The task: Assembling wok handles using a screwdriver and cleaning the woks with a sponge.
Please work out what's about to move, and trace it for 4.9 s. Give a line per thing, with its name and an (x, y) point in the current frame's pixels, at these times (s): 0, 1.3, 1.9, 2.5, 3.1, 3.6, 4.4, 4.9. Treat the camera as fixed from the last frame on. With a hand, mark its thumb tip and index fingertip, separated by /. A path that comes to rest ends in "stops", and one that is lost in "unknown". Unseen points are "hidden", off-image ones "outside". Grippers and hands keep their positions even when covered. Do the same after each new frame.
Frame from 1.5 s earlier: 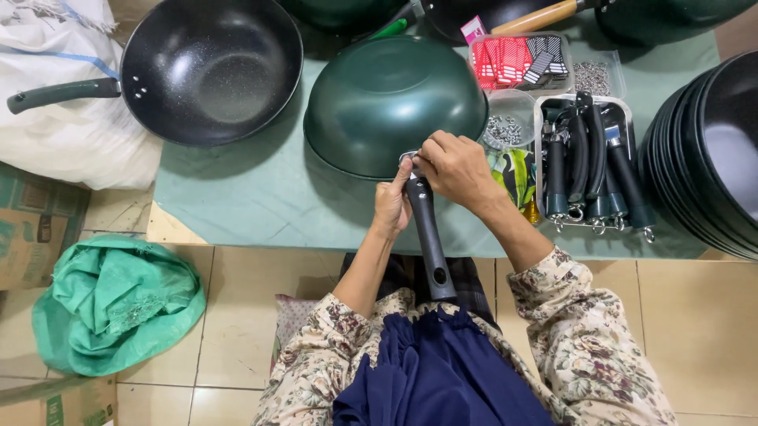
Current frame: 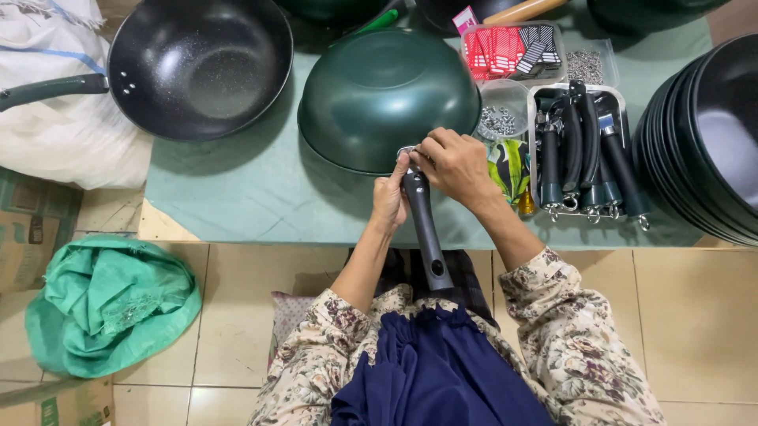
green wok with black handle: (390, 104) (391, 101) (389, 104) (386, 109) (382, 113) (384, 116) stops
left hand: (407, 158)/(415, 167) (407, 156)/(413, 168) (402, 159)/(409, 174) (400, 168)/(405, 179) (394, 177)/(398, 183) (399, 179)/(402, 191) (394, 193)/(385, 203) (380, 193)/(355, 177)
right hand: (414, 150)/(426, 154) (411, 145)/(417, 147) (411, 147)/(416, 152) (407, 159)/(413, 165) (402, 170)/(406, 173) (404, 174)/(407, 178) (402, 188)/(403, 187) (405, 188)/(407, 186)

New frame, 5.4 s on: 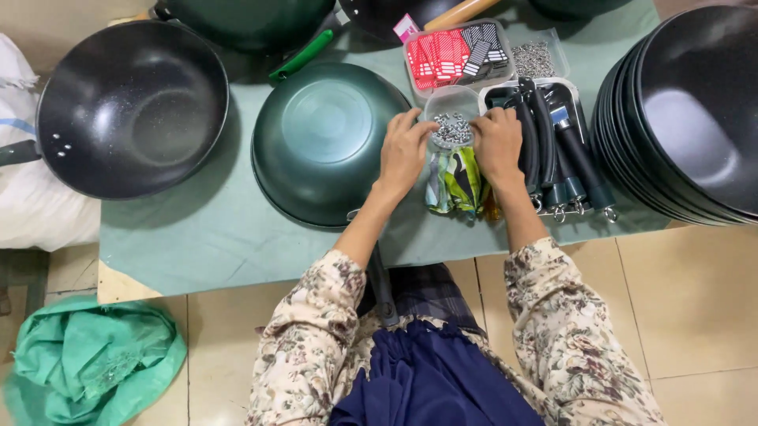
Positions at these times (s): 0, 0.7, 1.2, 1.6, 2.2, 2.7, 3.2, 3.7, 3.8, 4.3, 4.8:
green wok with black handle: (333, 144) (333, 144) (333, 144) (333, 144) (333, 144) (333, 144) (332, 151) (329, 146) (329, 144) (325, 132) (325, 130)
small silver screw: hidden hidden hidden hidden (418, 174) (395, 215) (384, 213) (396, 202) (398, 200) (389, 200) hidden
left hand: (427, 132)/(437, 126) (439, 102)/(435, 91) (439, 102)/(435, 98) (451, 106)/(448, 102) (415, 177)/(414, 173) (331, 242)/(337, 246) (336, 238)/(341, 237) (349, 218)/(340, 222) (351, 204)/(345, 199) (337, 190)/(346, 193) (334, 187)/(347, 199)
right hand: (471, 126)/(474, 126) (458, 114)/(458, 122) (454, 110)/(454, 114) (469, 105)/(463, 99) (419, 176)/(417, 170) (396, 216)/(396, 212) (388, 214)/(384, 209) (398, 205)/(393, 199) (400, 203)/(394, 198) (394, 201)/(390, 197) (361, 183)/(365, 176)

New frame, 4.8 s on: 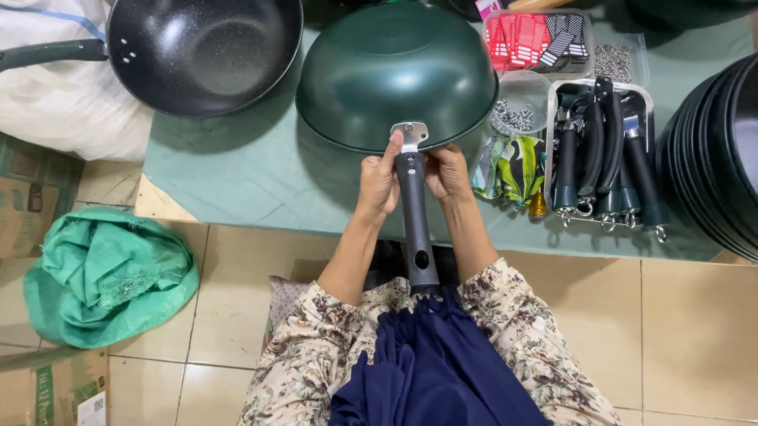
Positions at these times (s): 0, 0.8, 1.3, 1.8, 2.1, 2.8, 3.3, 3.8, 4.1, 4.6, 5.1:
small silver nut: hidden hidden hidden hidden (471, 164) (423, 147) (425, 148) (425, 148) (421, 148) hidden hidden
left hand: (399, 137)/(408, 152) (400, 141)/(406, 166) (402, 143)/(409, 166) (402, 146)/(412, 168) (403, 147)/(413, 169) (403, 150)/(413, 169) (404, 148)/(414, 165) (406, 150)/(415, 158) (405, 150)/(414, 159) stops
right hand: (422, 141)/(427, 134) (418, 147)/(424, 132) (423, 159)/(426, 146) (445, 162)/(445, 156) (471, 167)/(475, 155) (426, 151)/(425, 143) (429, 150)/(431, 141) (425, 149)/(429, 140) (419, 146)/(430, 138) (421, 144)/(422, 136) (426, 141)/(424, 136)

